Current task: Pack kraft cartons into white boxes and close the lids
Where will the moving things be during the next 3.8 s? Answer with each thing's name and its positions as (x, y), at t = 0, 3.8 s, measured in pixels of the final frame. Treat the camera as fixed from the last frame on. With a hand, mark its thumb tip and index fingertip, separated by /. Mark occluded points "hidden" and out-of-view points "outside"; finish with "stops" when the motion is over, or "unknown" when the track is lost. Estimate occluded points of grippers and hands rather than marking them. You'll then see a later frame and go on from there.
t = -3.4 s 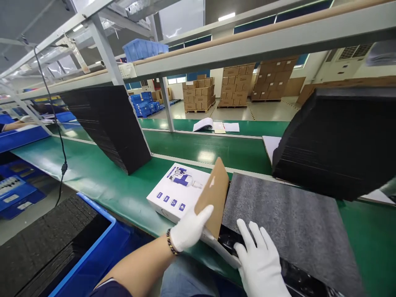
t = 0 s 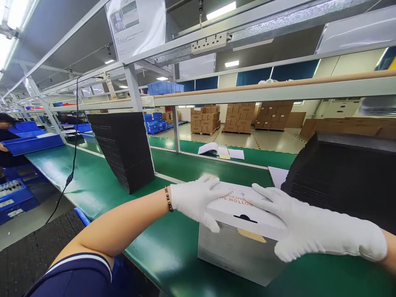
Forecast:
white printed product box: (241, 235) outside
left hand: (220, 235)/(231, 194) (242, 222)/(245, 230)

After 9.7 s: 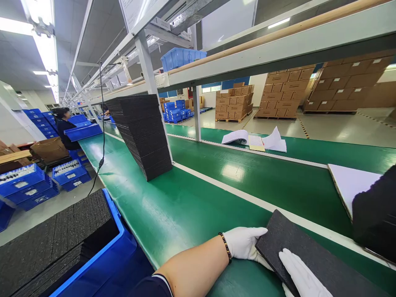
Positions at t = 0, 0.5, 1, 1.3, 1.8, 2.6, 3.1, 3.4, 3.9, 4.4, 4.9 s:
dark gray foam sheet: (316, 262) (317, 264) (320, 266) (322, 267) stops

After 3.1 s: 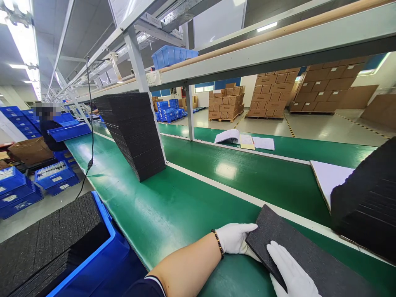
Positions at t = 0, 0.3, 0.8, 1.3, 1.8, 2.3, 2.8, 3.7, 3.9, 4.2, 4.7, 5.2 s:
left hand: (256, 226)/(268, 235) (257, 226)/(267, 235) (257, 226)/(267, 235) (256, 226)/(267, 236) (257, 227)/(266, 236) (258, 226)/(268, 235) (257, 227)/(268, 236) (258, 230)/(267, 236) (259, 231)/(268, 237) (259, 231)/(268, 238) stops

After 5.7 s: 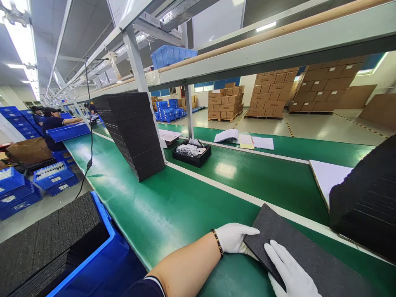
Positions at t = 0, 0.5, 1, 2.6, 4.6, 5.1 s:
dark gray foam sheet: (305, 257) (305, 256) (305, 257) (322, 252) hidden outside
black plastic product tray: (192, 153) (192, 153) (192, 153) (244, 164) hidden outside
white printed product box: (169, 138) (169, 138) (169, 138) (169, 138) (217, 150) (214, 185)
left hand: (259, 234)/(266, 237) (259, 233)/(265, 238) (259, 233)/(265, 237) (244, 179)/(242, 173) (241, 160)/(240, 149) (222, 208)/(232, 192)
right hand: (275, 268)/(263, 245) (274, 267)/(263, 245) (273, 264)/(262, 244) (288, 262)/(283, 235) unknown

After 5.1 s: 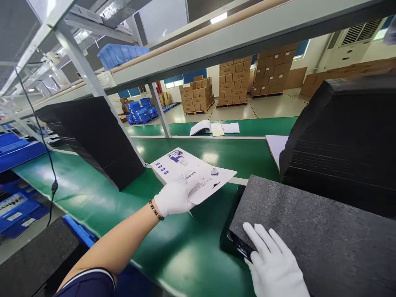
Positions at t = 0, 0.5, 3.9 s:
dark gray foam sheet: (312, 243) outside hidden
black plastic product tray: (238, 239) (242, 279) hidden
white printed product box: (187, 175) hidden (226, 234)
right hand: (252, 251)/(242, 250) outside (258, 211)/(226, 185)

